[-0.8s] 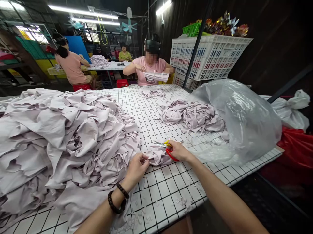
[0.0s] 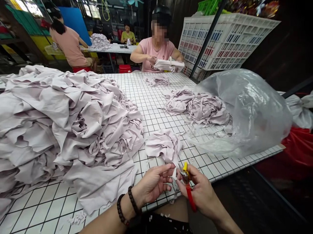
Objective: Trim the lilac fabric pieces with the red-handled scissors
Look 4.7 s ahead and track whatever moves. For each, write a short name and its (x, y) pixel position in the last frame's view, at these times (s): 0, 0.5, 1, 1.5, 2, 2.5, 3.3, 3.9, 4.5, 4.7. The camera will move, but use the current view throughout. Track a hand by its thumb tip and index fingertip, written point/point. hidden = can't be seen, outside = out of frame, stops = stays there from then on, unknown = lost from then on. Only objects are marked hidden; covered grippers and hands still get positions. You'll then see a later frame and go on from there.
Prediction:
red and yellow handled scissors: (187, 182) (194, 170) (179, 158) (193, 166) (189, 174) (187, 174) (189, 177) (185, 141) (200, 124) (193, 128)
lilac fabric piece: (164, 148) (164, 147) (163, 146) (165, 149) (164, 147) (163, 147) (163, 148) (161, 151) (172, 162) (176, 167)
left hand: (171, 166)/(174, 167) (176, 168)/(176, 174) (169, 164)/(174, 170) (170, 159)/(177, 164) (173, 164)/(177, 172) (172, 165)/(177, 171) (172, 167)/(175, 175) (167, 166)/(171, 174) (172, 208)/(178, 210) (164, 164)/(168, 160)
right hand: (178, 182)/(180, 179) (184, 173)/(183, 165) (178, 162)/(179, 157) (182, 167)/(186, 166) (182, 180)/(190, 174) (179, 179)/(191, 177) (182, 178)/(195, 179) (174, 143)/(179, 142) (189, 123)/(195, 124) (183, 127)/(188, 128)

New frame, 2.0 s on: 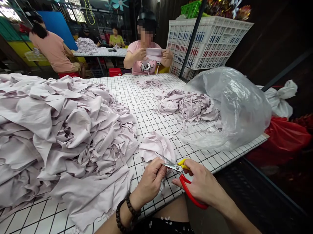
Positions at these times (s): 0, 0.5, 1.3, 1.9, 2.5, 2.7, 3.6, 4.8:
red and yellow handled scissors: (183, 173) (181, 174) (184, 176) (178, 141) (190, 123) (184, 127) (171, 154) (175, 171)
lilac fabric piece: (157, 149) (156, 149) (156, 150) (154, 153) (165, 163) (171, 168) (150, 156) (152, 153)
left hand: (167, 165)/(171, 173) (166, 166)/(171, 172) (165, 169)/(170, 176) (161, 168)/(165, 176) (167, 211)/(173, 212) (158, 166)/(161, 161) (155, 165)/(162, 169) (159, 166)/(161, 174)
right hand: (177, 180)/(184, 173) (174, 179)/(186, 176) (177, 178)/(189, 177) (168, 144)/(172, 142) (180, 122)/(185, 123) (175, 127)/(180, 127) (161, 165)/(162, 157) (166, 179)/(178, 173)

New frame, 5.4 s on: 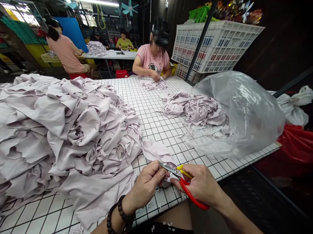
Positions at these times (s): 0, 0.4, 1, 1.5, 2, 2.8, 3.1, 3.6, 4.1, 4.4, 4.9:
red and yellow handled scissors: (182, 177) (188, 134) (167, 141) (154, 197) (182, 167) (193, 177) (191, 176) (191, 179) (173, 144) (182, 133) (234, 149)
lilac fabric piece: (159, 156) (164, 162) (78, 85) hidden hidden hidden hidden hidden hidden hidden hidden
lilac fabric piece: hidden hidden (190, 125) (176, 148) (177, 147) (182, 149) (182, 149) (182, 150) (180, 159) (180, 158) (192, 153)
left hand: (165, 169)/(168, 178) (164, 173)/(166, 163) (104, 97)/(91, 89) (166, 162)/(167, 171) (170, 164)/(170, 170) (179, 165)/(182, 171) (181, 166)/(182, 172) (179, 167)/(180, 176) (184, 175)/(185, 183) (183, 182)/(184, 188) (178, 142)/(185, 134)
right hand: (175, 181)/(189, 182) (185, 136)/(188, 138) (169, 143)/(168, 141) (158, 199)/(159, 198) (177, 167)/(180, 166) (187, 183)/(194, 179) (182, 181)/(192, 179) (183, 180)/(197, 185) (173, 151)/(177, 145) (180, 136)/(181, 133) (216, 149)/(223, 148)

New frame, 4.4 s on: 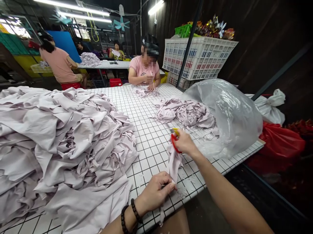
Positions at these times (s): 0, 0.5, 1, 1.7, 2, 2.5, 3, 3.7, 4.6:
red and yellow handled scissors: (175, 137) (221, 150) (218, 130) (181, 161) (186, 166) (180, 177) (181, 178) (193, 147) (176, 144)
lilac fabric piece: (174, 162) (185, 156) (196, 158) (163, 154) (165, 154) (165, 154) (165, 155) (170, 159) hidden
left hand: (177, 186)/(179, 193) (172, 147)/(178, 139) (175, 158)/(170, 166) (161, 170)/(166, 176) (165, 165)/(170, 172) (166, 168)/(169, 177) (166, 170)/(169, 179) (163, 162)/(165, 159) (155, 142)/(152, 139)
right hand: (173, 141)/(173, 137) (206, 151)/(212, 150) (202, 128)/(208, 128) (167, 164)/(171, 161) (173, 170)/(180, 168) (174, 183)/(184, 178) (175, 181)/(185, 181) (183, 148)/(188, 150) (166, 146)/(170, 145)

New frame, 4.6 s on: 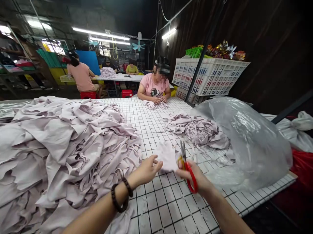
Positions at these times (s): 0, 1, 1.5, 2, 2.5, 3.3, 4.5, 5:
red and yellow handled scissors: (186, 168) (185, 158) (176, 201) (177, 184) (178, 183) (184, 185) (193, 201) (187, 203)
lilac fabric piece: (167, 156) (172, 187) (169, 182) (168, 192) (169, 189) (173, 188) (172, 193) (170, 190)
left hand: (163, 162)/(160, 156) (172, 181)/(177, 183) (169, 178)/(175, 182) (165, 180)/(172, 188) (173, 195)/(168, 185) (179, 193)/(176, 202) (167, 189)/(171, 196) (168, 193)/(172, 201)
right hand: (175, 167)/(180, 167) (178, 160)/(182, 159) (179, 201)/(178, 201) (171, 185)/(173, 180) (175, 185)/(175, 181) (181, 186)/(179, 179) (186, 210)/(196, 206) (177, 213)/(189, 206)

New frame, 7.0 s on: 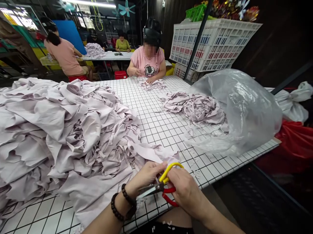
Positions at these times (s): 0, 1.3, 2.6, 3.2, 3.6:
red and yellow handled scissors: (162, 186) (187, 163) (189, 168) (169, 117) (160, 105)
lilac fabric piece: (157, 156) (156, 159) (159, 161) (84, 96) hidden
left hand: (168, 163)/(166, 178) (163, 160)/(169, 166) (164, 166)/(164, 164) (95, 100)/(85, 103) (110, 121)/(100, 122)
right hand: (174, 181)/(169, 183) (175, 164)/(181, 163) (180, 172)/(190, 174) (167, 116)/(169, 116) (159, 104)/(161, 104)

